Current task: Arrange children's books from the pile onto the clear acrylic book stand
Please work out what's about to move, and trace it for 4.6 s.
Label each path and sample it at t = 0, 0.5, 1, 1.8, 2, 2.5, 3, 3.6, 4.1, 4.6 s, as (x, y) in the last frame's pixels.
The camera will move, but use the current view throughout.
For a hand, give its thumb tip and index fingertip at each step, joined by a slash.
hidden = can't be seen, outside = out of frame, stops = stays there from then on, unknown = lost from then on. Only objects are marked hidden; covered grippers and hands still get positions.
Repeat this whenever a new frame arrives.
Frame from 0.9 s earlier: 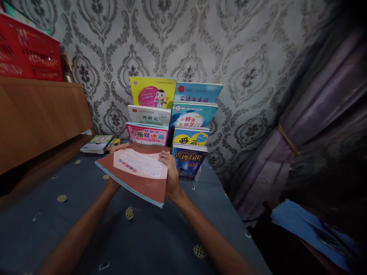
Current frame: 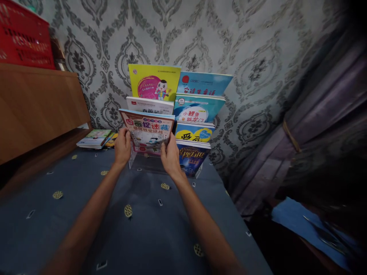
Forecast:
red-brown hidden-picture book: (147, 132) (149, 137) (149, 137) (150, 135) (150, 135) (150, 137) (147, 135) (111, 49) (156, 63) (156, 73)
left hand: (128, 132)/(131, 134) (132, 136)/(132, 133) (132, 137)/(134, 136) (133, 135)/(135, 134) (133, 136)/(135, 135) (136, 139)/(135, 132) (135, 136)/(134, 129) unknown
right hand: (163, 143)/(166, 129) (163, 142)/(171, 127) (160, 145)/(168, 131) (158, 140)/(169, 128) (158, 140)/(168, 128) (160, 140)/(166, 128) (158, 138)/(164, 124) (148, 79)/(159, 18) (177, 80)/(178, 55) (176, 89)/(172, 79)

